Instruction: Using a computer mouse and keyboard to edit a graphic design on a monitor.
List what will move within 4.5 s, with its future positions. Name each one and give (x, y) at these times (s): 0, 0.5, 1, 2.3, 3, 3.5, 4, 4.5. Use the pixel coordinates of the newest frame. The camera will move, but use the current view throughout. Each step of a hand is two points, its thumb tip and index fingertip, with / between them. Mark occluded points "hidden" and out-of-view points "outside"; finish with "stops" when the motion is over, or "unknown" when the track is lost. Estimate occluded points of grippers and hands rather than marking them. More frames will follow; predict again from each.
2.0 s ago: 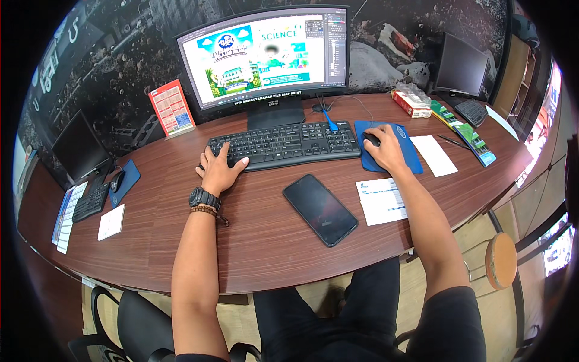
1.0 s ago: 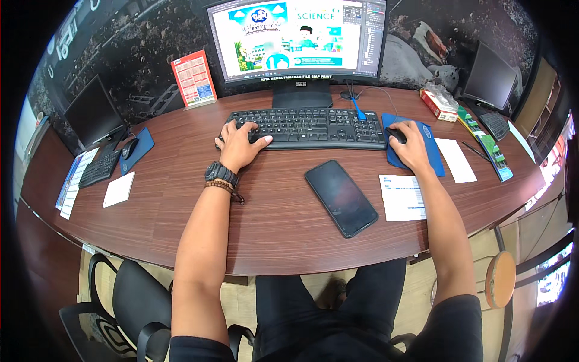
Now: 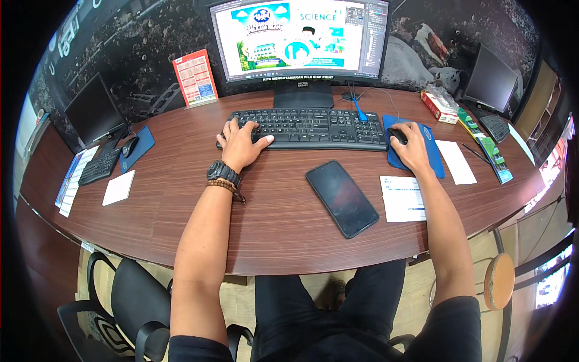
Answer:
left hand: (271, 140)/(256, 127) (276, 133)/(253, 121) (259, 131)/(234, 139) (260, 131)/(235, 139) (260, 132)/(235, 140) (267, 136)/(248, 126) (266, 135)/(256, 127) (256, 134)/(247, 122)

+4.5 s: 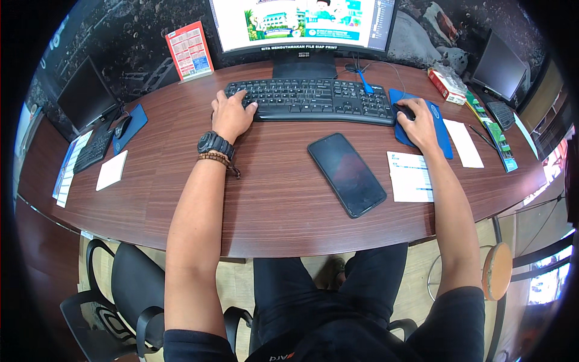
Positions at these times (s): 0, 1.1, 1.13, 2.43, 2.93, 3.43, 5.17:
left hand: (253, 105)/(244, 93) (254, 106)/(243, 94) (254, 106)/(244, 93) (261, 104)/(247, 96) (262, 105)/(245, 95) (264, 107)/(246, 96) (257, 106)/(229, 110)

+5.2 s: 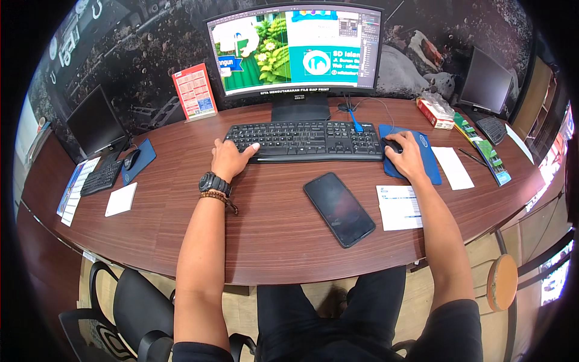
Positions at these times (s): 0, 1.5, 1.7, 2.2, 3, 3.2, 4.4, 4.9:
left hand: (257, 148)/(232, 151) (257, 147)/(232, 152) (256, 147)/(231, 152) (256, 146)/(233, 151) (257, 147)/(248, 138) (257, 147)/(245, 137) (254, 150)/(236, 149) (254, 149)/(237, 138)

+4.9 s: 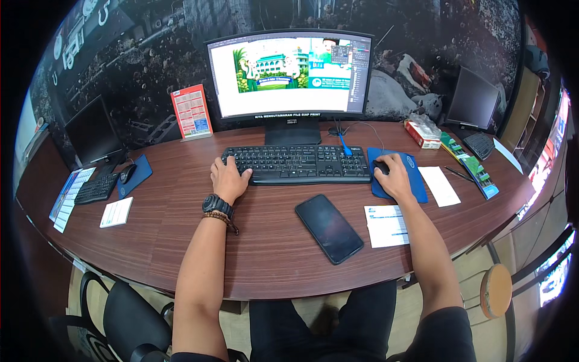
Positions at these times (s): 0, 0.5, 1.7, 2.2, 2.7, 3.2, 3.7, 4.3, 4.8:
left hand: (248, 171)/(231, 159) (248, 172)/(232, 160) (248, 171)/(233, 162) (248, 171)/(233, 162) (249, 171)/(235, 163) (256, 170)/(233, 161) (257, 175)/(226, 169) (257, 176)/(228, 175) (258, 176)/(229, 175)

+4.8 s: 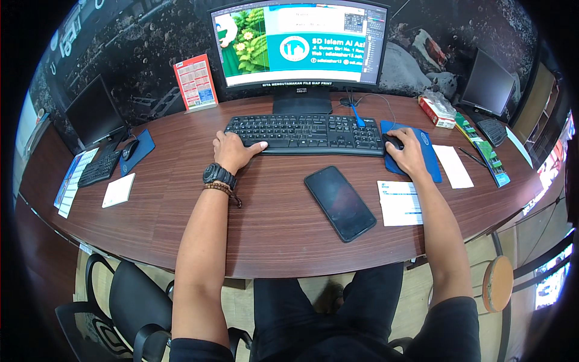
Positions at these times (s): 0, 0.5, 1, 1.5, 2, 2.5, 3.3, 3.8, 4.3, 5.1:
left hand: (265, 147)/(234, 146) (268, 146)/(238, 139) (276, 140)/(254, 127) (259, 138)/(234, 145) (259, 139)/(234, 145) unknown

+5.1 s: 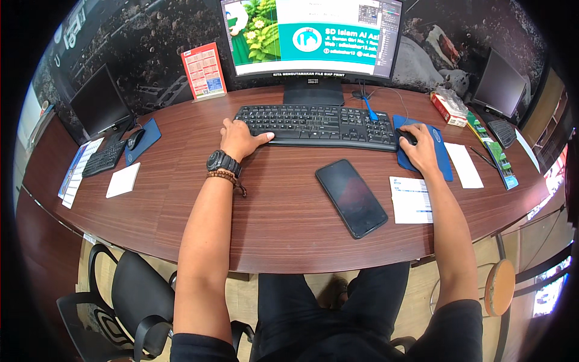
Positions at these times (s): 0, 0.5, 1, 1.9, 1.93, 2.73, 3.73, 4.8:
left hand: (273, 137)/(240, 131) (269, 138)/(235, 124) (269, 138)/(237, 124) (262, 129)/(243, 132) (262, 129)/(243, 131) (272, 134)/(242, 119) stops

